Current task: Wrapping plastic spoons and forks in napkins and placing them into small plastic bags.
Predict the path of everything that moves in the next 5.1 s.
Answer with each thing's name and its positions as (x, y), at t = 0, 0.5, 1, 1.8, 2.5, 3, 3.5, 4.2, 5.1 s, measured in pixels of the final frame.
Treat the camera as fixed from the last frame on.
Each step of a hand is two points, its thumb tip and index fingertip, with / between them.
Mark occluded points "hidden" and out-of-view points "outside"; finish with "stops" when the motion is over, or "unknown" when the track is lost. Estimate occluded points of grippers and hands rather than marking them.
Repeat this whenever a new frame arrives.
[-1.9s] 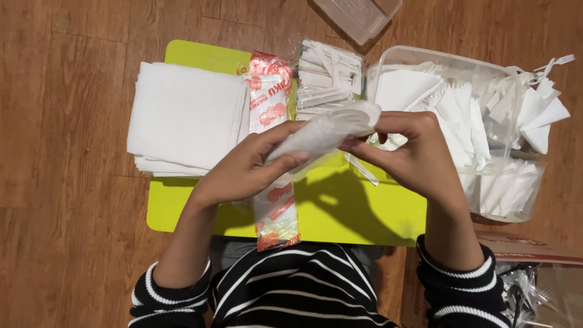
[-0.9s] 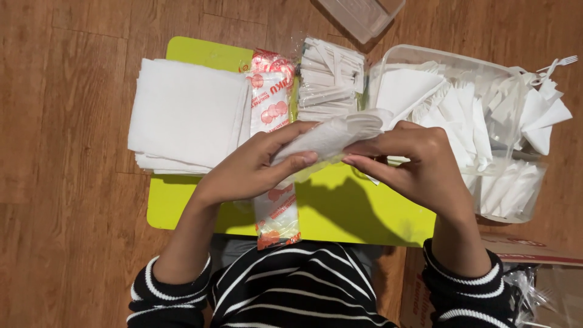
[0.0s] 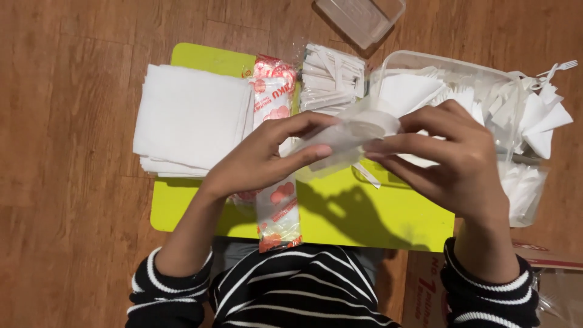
clear bag with napkin-wrapped cutlery: (344, 141) (356, 137) (349, 146) (334, 125) (346, 129) (345, 139) (362, 170) (497, 167) hidden
left hand: (329, 149)/(343, 127) (357, 122)/(369, 121) (352, 174)/(361, 144) (344, 148)/(338, 127) (347, 147)/(348, 121) (351, 153)/(353, 114) (385, 139)/(384, 132) (431, 165)/(437, 141) (306, 210)/(287, 145)
right hand: (371, 152)/(370, 145) (362, 169)/(365, 154) (380, 142)/(376, 134) (333, 162)/(337, 155) (332, 163)/(337, 151) (321, 174)/(332, 165) (343, 223)/(335, 208) (506, 175)/(497, 170) (531, 173)/(544, 170)

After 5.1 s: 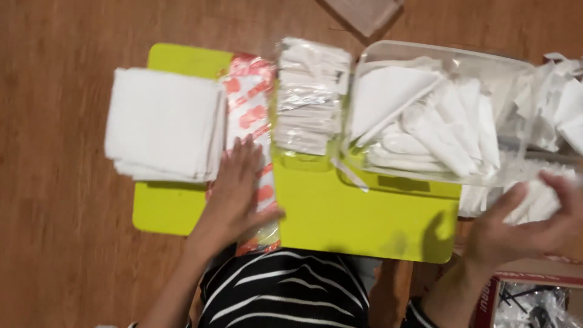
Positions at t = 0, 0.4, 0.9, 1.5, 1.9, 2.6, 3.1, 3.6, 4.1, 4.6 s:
small clear plastic bag: hidden hidden hidden hidden (272, 269) (284, 231) (312, 206) (317, 191) (321, 186) (315, 180)
napkin-wrapped spoon and fork: hidden hidden hidden hidden hidden (448, 143) (448, 143) (448, 143) (441, 137) (454, 130)
red-and-white packet of plastic bags: (252, 150) (253, 150) (250, 152) (244, 161) (252, 154) stops
left hand: (284, 213)/(261, 146) (257, 250)/(256, 239) (247, 246)/(254, 235) (267, 264)/(268, 228) (263, 252)/(270, 226) (282, 184)/(303, 186) (313, 170)/(303, 161) (303, 175)/(290, 172) (313, 163)/(298, 154) (311, 160)/(300, 152)
right hand: (532, 183)/(550, 179) (293, 229)/(292, 223) (272, 251)/(268, 249) (255, 253)/(257, 251) (315, 276)/(313, 276) (303, 185)/(300, 187) (318, 179)/(316, 168) (335, 179)/(338, 150) (438, 145)/(439, 130) (447, 134)/(452, 136)

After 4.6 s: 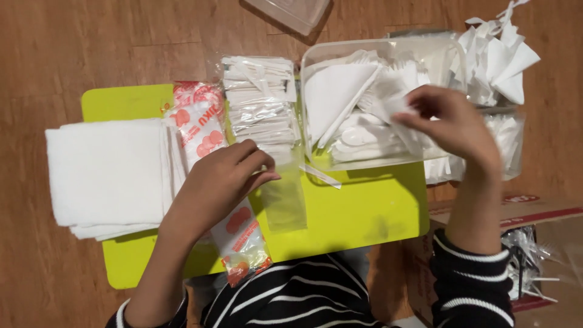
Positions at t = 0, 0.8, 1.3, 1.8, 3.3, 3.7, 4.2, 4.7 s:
small clear plastic bag: (284, 195) (281, 190) (269, 208) (269, 192) (252, 189) (194, 205) (186, 217) (189, 222)
napkin-wrapped spoon and fork: (401, 114) (363, 107) (303, 139) (284, 152) (247, 181) (185, 203) (175, 214) (178, 221)
left hand: (275, 176)/(262, 171) (294, 198)/(273, 188) (278, 188)/(252, 160) (272, 181)/(283, 180) (256, 168)/(267, 137) (186, 181)/(200, 150) (174, 193)/(187, 169) (178, 202)/(191, 165)
right hand: (396, 119)/(400, 119) (344, 129)/(370, 105) (296, 159)/(310, 133) (281, 167)/(288, 131) (266, 152)/(266, 147) (268, 148)/(264, 142) (269, 162)/(263, 150) (271, 166)/(268, 164)

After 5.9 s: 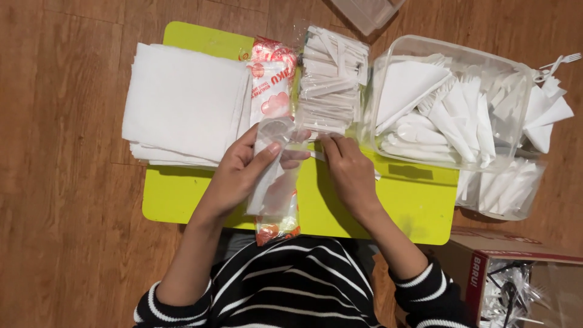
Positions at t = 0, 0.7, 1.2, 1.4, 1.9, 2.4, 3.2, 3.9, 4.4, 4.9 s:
small clear plastic bag: (275, 169) (275, 166) (293, 175) (296, 182) (301, 188) (303, 185) (306, 167) (319, 144) (326, 140) (400, 153)
napkin-wrapped spoon and fork: (267, 164) (268, 161) (289, 171) (292, 176) (295, 184) (299, 179) (303, 162) (314, 140) (320, 134) (392, 145)
paper-wrapped toothpick: (319, 137) (319, 140) (390, 110) (358, 120) (346, 143) (329, 168) hidden hidden (331, 164) (402, 177)
left hand: (281, 147)/(294, 120) (282, 145)/(296, 120) (305, 157)/(319, 134) (310, 162)/(326, 136) (314, 171)/(330, 145) (313, 160)/(330, 137) (317, 152)/(331, 130) (318, 134)/(336, 110) (328, 162)/(315, 121) (388, 199)/(389, 184)
right hand: (329, 147)/(326, 141) (324, 148)/(322, 145) (387, 115)/(392, 105) (355, 127)/(369, 124) (349, 146)/(343, 116) (338, 145)/(333, 134) (357, 146)/(348, 133) (360, 128)/(362, 101) (335, 97)/(328, 102) (425, 119)/(411, 107)

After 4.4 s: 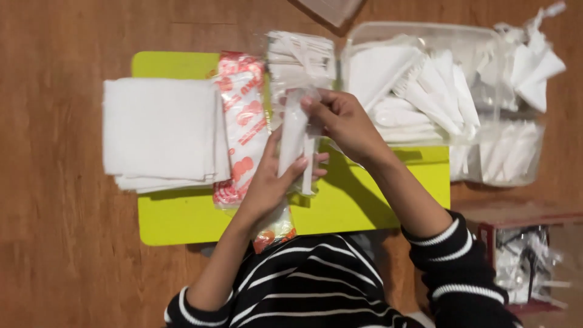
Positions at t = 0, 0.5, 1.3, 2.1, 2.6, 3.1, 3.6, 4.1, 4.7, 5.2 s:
small clear plastic bag: (300, 141) (376, 140) (491, 139) (481, 144) hidden hidden hidden hidden hidden hidden
napkin-wrapped spoon and fork: (292, 137) (367, 135) (486, 138) (478, 142) hidden hidden hidden hidden hidden hidden
paper-wrapped toothpick: (309, 164) (383, 164) (492, 146) hidden hidden hidden hidden hidden hidden hidden
left hand: (305, 162)/(289, 124) (373, 188)/(374, 172) (491, 198)/(494, 192) (442, 181)/(464, 156) (468, 168)/(471, 163) (443, 250)/(415, 246) (267, 178)/(280, 158) (270, 183)/(279, 171) stops
right hand: (297, 99)/(293, 104) (392, 104)/(378, 94) (496, 118)/(489, 110) (490, 124)/(489, 132) (504, 108)/(501, 116) (546, 108)/(548, 116) (280, 252)/(281, 241) (284, 240)/(285, 238) (270, 234)/(269, 222) (278, 255)/(276, 256)

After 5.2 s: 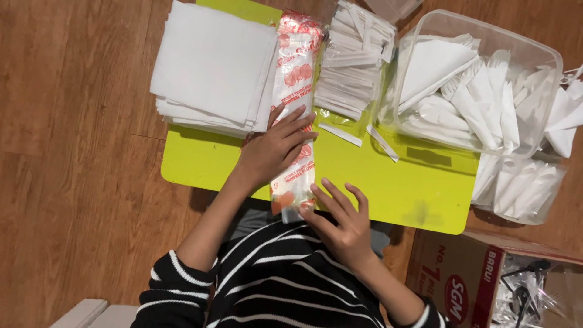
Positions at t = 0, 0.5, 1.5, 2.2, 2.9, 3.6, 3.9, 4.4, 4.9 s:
small clear plastic bag: (293, 213) (345, 187) (396, 132) (393, 159) (383, 148) (394, 145) (427, 155) (416, 153) (407, 137)
napkin-wrapped spoon and fork: (474, 114) (474, 114) (474, 114) (474, 114) (479, 100) (517, 75) (453, 98) (458, 95) (527, 72)
left hand: (305, 144)/(317, 137) (305, 147)/(317, 133) (386, 112)/(386, 106) (381, 129)/(372, 116) (376, 121)/(369, 115) (396, 125)/(380, 123) (427, 133)/(414, 132) (418, 137)/(406, 138) (405, 137)/(394, 124)
right hand: (302, 214)/(301, 213) (416, 146)/(424, 142) (404, 117)/(402, 119) (370, 154)/(374, 134) (478, 105)/(481, 82) (545, 60)/(550, 75) (468, 97)/(474, 90) (466, 100)/(469, 91) (550, 68)/(553, 62)

